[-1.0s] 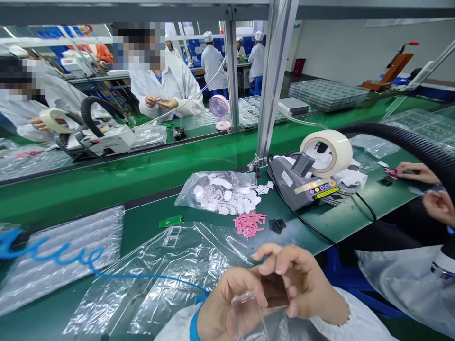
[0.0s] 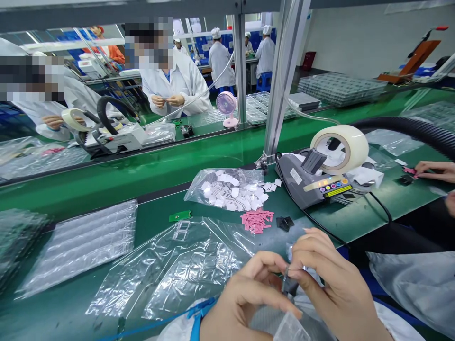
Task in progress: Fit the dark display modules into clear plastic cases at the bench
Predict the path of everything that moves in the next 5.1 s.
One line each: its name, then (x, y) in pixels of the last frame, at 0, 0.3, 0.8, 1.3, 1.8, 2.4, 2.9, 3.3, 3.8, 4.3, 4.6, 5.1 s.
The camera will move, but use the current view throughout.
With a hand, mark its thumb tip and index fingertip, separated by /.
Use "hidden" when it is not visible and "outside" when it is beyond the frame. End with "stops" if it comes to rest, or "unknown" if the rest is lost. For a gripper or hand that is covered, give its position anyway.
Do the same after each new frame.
dark display module: (289, 282) (289, 282) (289, 278) (288, 281) (286, 279) (270, 255) (283, 267) (293, 246) (276, 272) (258, 252) (253, 249) (229, 264)
clear plastic case: (291, 330) (292, 327) (286, 321) (292, 326) (289, 324) (247, 270) (273, 284) (265, 284) (260, 265) (256, 253) (253, 249) (229, 266)
left hand: outside/(304, 319) outside/(305, 318) outside/(303, 315) outside/(304, 317) outside/(306, 317) (235, 262)/(259, 261) (265, 283)/(281, 273) (259, 284)/(273, 269) (266, 276)/(255, 255) (256, 263)/(250, 257) (254, 256)/(245, 248) (219, 257)/(237, 247)
right hand: (293, 264)/(293, 277) (297, 265)/(296, 281) (297, 266)/(297, 280) (292, 263)/(295, 278) (293, 265)/(291, 279) (293, 247)/(295, 256) (277, 273)/(270, 261) (301, 253)/(295, 242) (282, 280)/(289, 265) (263, 264)/(273, 259) (258, 261)/(264, 249) (255, 232)/(257, 234)

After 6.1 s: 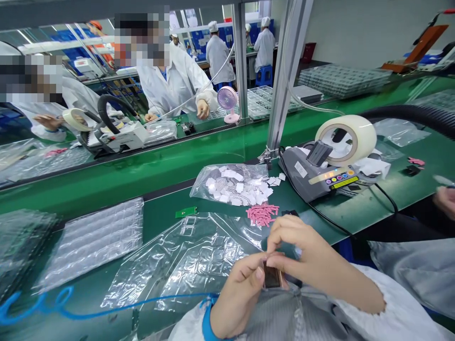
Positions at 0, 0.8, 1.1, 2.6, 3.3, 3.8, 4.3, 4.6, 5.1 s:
dark display module: (272, 277) (245, 262) (250, 256) (316, 269) (338, 292) (326, 284) (314, 277) (307, 273) (286, 267)
clear plastic case: (272, 278) (245, 262) (250, 256) (316, 270) (338, 293) (324, 273) (313, 259) (307, 273) (286, 267)
pink connector strip: (252, 260) (241, 251) (246, 247) (310, 256) hidden hidden hidden hidden (285, 252)
white backing card: hidden (270, 180) (273, 182) (319, 249) hidden hidden hidden hidden (304, 254)
left hand: (266, 267)/(287, 275) (237, 257)/(250, 248) (241, 250)/(254, 243) (313, 267)/(324, 258) (342, 287)/(358, 285) unknown
right hand: (266, 254)/(271, 259) (266, 180)/(268, 176) (271, 187)/(271, 185) (323, 241)/(315, 240) (335, 266)/(339, 281) unknown

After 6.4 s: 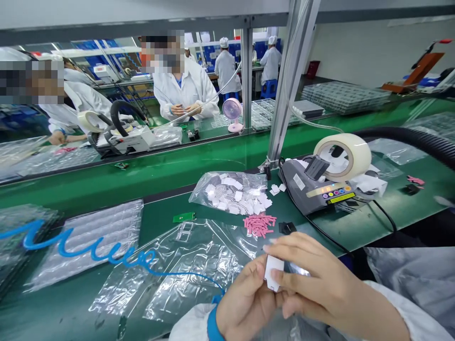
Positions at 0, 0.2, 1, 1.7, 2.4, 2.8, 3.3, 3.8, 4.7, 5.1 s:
dark display module: hidden hidden hidden (319, 260) (290, 258) (252, 264) hidden hidden hidden hidden
clear plastic case: hidden hidden hidden (319, 261) (290, 259) (252, 264) (152, 277) hidden hidden hidden
pink connector strip: hidden hidden hidden (320, 250) (290, 247) (251, 256) (158, 268) hidden hidden hidden
white backing card: (274, 272) (273, 273) (324, 289) hidden hidden hidden (150, 279) hidden hidden hidden
green circuit board: (183, 217) (183, 217) (183, 217) (183, 217) (183, 217) (183, 217) (179, 222) (161, 291) (224, 292) (229, 289)
left hand: (265, 261)/(282, 261) (271, 268)/(281, 258) (316, 274)/(321, 262) (317, 258)/(307, 264) (286, 257)/(277, 266) (245, 265)/(239, 273) (152, 280)/(155, 278) (174, 290)/(153, 250) (249, 300)/(211, 235) (250, 304)/(221, 244)
right hand: (286, 306)/(272, 283) (281, 285)/(273, 282) (357, 321)/(312, 281) (350, 197)/(341, 206) (295, 249)/(301, 270) (246, 264)/(253, 240) (179, 220)/(183, 215) (179, 298)/(173, 308) (254, 295)/(233, 293) (250, 288)/(243, 312)

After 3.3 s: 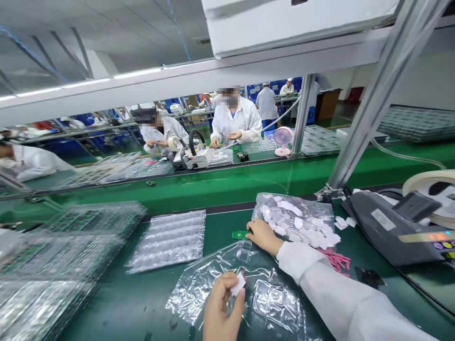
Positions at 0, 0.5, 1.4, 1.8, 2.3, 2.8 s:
green circuit board: (242, 234) (272, 300) (362, 323) (357, 322) (351, 307) (361, 314)
left hand: (242, 286)/(239, 286) (279, 303)/(251, 256) outside/(332, 254) outside/(345, 266) outside/(324, 250) outside/(336, 267)
right hand: (243, 231)/(245, 227) (306, 312)/(300, 322) outside/(375, 328) (378, 332)/outside (376, 320)/(375, 339) outside

